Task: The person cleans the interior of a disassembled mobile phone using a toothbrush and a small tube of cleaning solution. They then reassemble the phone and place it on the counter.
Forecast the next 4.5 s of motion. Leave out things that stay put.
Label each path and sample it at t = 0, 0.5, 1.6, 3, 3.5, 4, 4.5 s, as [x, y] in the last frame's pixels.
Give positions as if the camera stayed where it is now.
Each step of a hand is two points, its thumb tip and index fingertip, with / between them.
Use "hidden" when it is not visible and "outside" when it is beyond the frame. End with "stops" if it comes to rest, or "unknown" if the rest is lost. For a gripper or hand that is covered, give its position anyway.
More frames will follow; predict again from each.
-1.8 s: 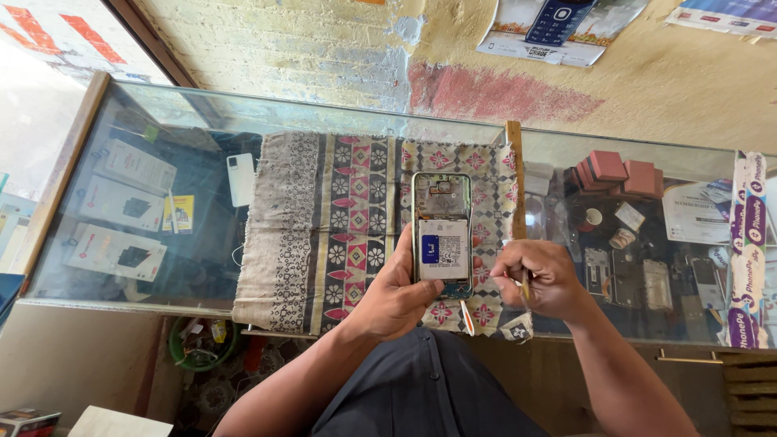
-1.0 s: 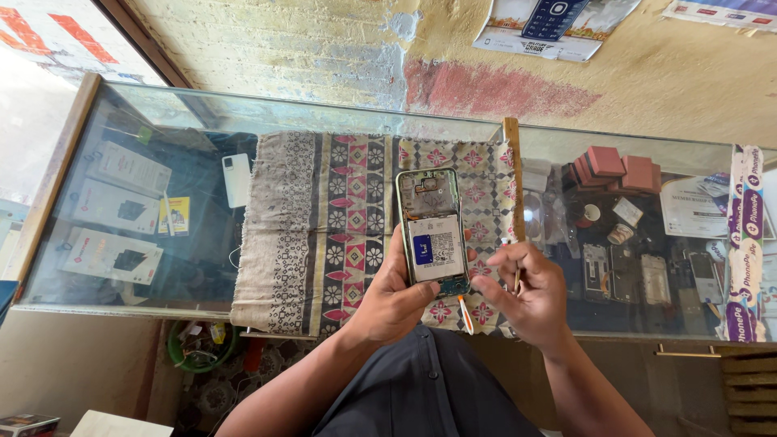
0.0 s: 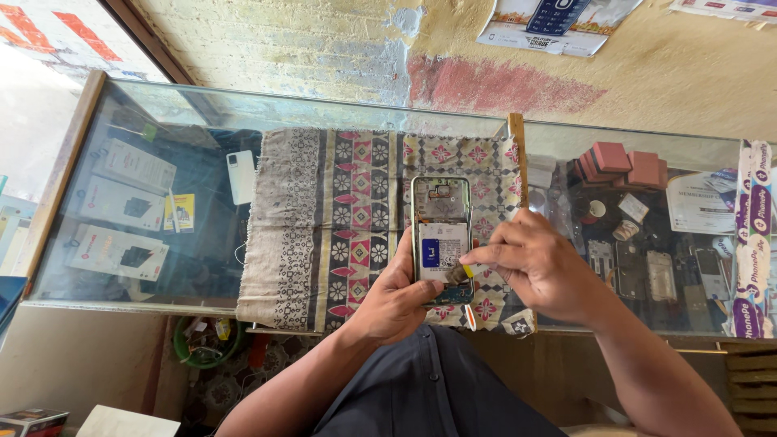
small blue circuit board: [454, 293] [449, 292] [446, 288] [483, 248] [488, 251] [492, 270] [505, 296]
flat pry tool with yellow and white label: [466, 272] [461, 273] [473, 291] [529, 239] [536, 248] [543, 269] [558, 295]
left hand: [439, 284]/[433, 218] [436, 282]/[429, 216] [436, 287]/[426, 216] [433, 266]/[430, 207] [426, 260]/[436, 207] stops
right hand: [495, 267]/[466, 259] [492, 268]/[455, 263] [471, 295]/[463, 277] [498, 246]/[499, 246] [505, 255]/[501, 252] [503, 274]/[500, 268] [504, 290]/[507, 284]

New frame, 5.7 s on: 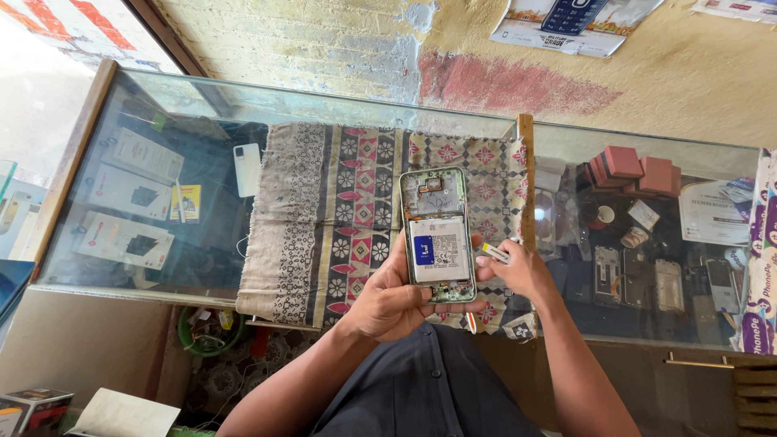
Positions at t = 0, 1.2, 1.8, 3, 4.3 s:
green-edged smartphone frame with screen: [438, 235] [458, 254] [457, 254] [422, 229] [420, 227]
white phone battery with blue label: [439, 249] [457, 266] [458, 269] [429, 241] [426, 239]
left hand: [435, 288]/[435, 210] [445, 277]/[458, 245] [444, 266]/[461, 256] [434, 244]/[430, 224] [432, 242]/[424, 221]
right hand: [468, 253]/[492, 255] [468, 271]/[478, 267] [483, 259]/[477, 264] [483, 237]/[484, 225] [473, 258]/[477, 243]

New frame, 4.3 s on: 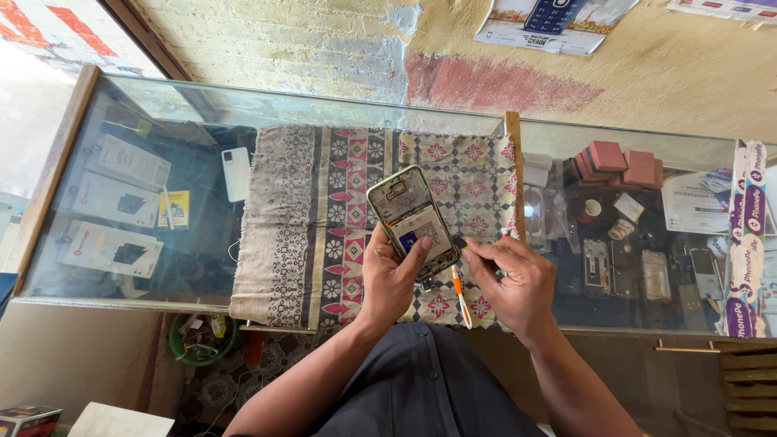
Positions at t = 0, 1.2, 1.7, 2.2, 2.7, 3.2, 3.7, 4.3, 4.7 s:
green-edged smartphone frame with screen: [413, 225] [420, 223] [429, 227] [430, 230] [441, 251] [450, 263] [451, 247] [475, 256] [480, 258]
white phone battery with blue label: [420, 237] [429, 236] [437, 245] [509, 214] [478, 219] [462, 220] stops
flat pry tool with yellow and white label: [474, 250] [475, 256] [466, 253] [528, 241] [491, 231] [489, 231] hidden hidden hidden
left hand: [425, 240]/[417, 219] [429, 240]/[422, 214] [434, 245]/[430, 217] [385, 226]/[432, 210] [407, 232]/[463, 229] [446, 270]/[466, 249] [448, 265]/[455, 239] [463, 279]/[464, 241] [445, 259]/[466, 242]
right hand: [467, 254]/[471, 238] [475, 250]/[471, 242] [464, 258]/[460, 248] [516, 232]/[518, 216] [463, 220]/[471, 210] [473, 224]/[476, 216] [474, 241]/[476, 219] [471, 259]/[475, 233] [488, 245]/[484, 227]

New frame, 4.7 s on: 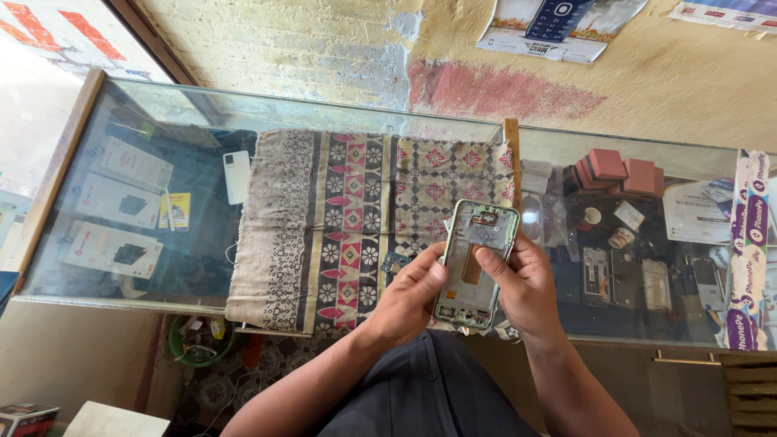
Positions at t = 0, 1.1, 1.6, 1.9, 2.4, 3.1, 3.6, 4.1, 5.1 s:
green-edged smartphone frame with screen: [475, 265] [474, 260] [471, 258] [473, 257] [477, 259] [486, 261] [455, 246] [455, 258] [453, 261]
left hand: [439, 265]/[462, 248] [433, 254]/[467, 235] [436, 257]/[467, 232] [470, 300]/[436, 229] [474, 311]/[435, 238] [428, 270]/[436, 262] [462, 292]/[434, 212] [461, 289]/[429, 225] [468, 296]/[429, 230]
right hand: [483, 251]/[479, 234] [450, 288]/[480, 223] [449, 286]/[477, 220] [493, 283]/[495, 221] [496, 263]/[503, 233] [543, 244]/[517, 228] [488, 249]/[478, 221] [485, 256]/[489, 239] [481, 242]/[488, 233]

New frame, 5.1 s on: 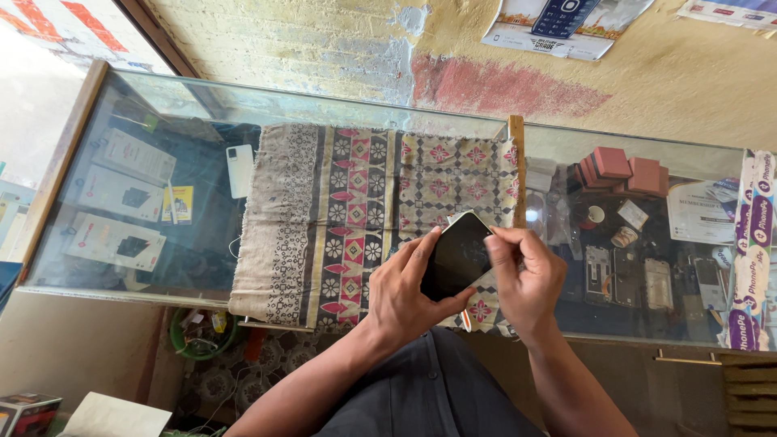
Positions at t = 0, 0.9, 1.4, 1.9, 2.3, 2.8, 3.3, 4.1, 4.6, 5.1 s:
green-edged smartphone frame with screen: [456, 257] [455, 254] [444, 228] [448, 229] [464, 236] [461, 235] [467, 242] [460, 245] [460, 252] [386, 246]
left hand: [471, 293]/[433, 226] [466, 287]/[429, 225] [456, 256]/[423, 202] [469, 251]/[430, 194] [475, 263]/[443, 204] [476, 263]/[440, 206] [485, 269]/[451, 209] [472, 269]/[439, 218] [470, 278]/[441, 225] [380, 230]/[409, 206]
right hand: [485, 239]/[492, 230] [465, 247]/[485, 225] [465, 215]/[472, 205] [469, 204]/[471, 197] [452, 235]/[484, 216] [455, 234]/[482, 216] [477, 223]/[491, 220] [462, 233]/[476, 216] [482, 223]/[479, 220] [492, 229]/[495, 231]

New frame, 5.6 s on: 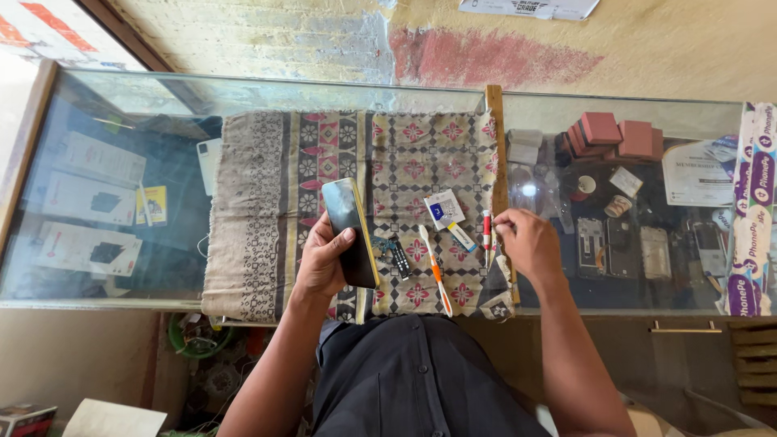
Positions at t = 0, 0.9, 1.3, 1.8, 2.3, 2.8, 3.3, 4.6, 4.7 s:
green-edged smartphone frame with screen: [351, 233] [336, 222] [333, 222] [353, 231] [376, 237] [439, 266] [446, 266] [461, 267] [461, 268]
orange and white toothbrush: [436, 271] [436, 271] [439, 266] [447, 247] [415, 220] stops
left hand: [357, 221]/[358, 197] [342, 207]/[337, 186] [342, 208]/[334, 189] [364, 216]/[357, 201] [383, 227]/[376, 202] [440, 268]/[431, 229] [449, 270]/[435, 224] [459, 283]/[439, 238] [458, 283]/[439, 237]
right hand: [491, 217]/[490, 214] [465, 225]/[475, 222] [423, 252]/[435, 253] [447, 225]/[451, 228] [500, 219]/[500, 220] [459, 258]/[465, 210] [467, 249]/[458, 224] [479, 253]/[479, 235] [479, 253]/[479, 240]

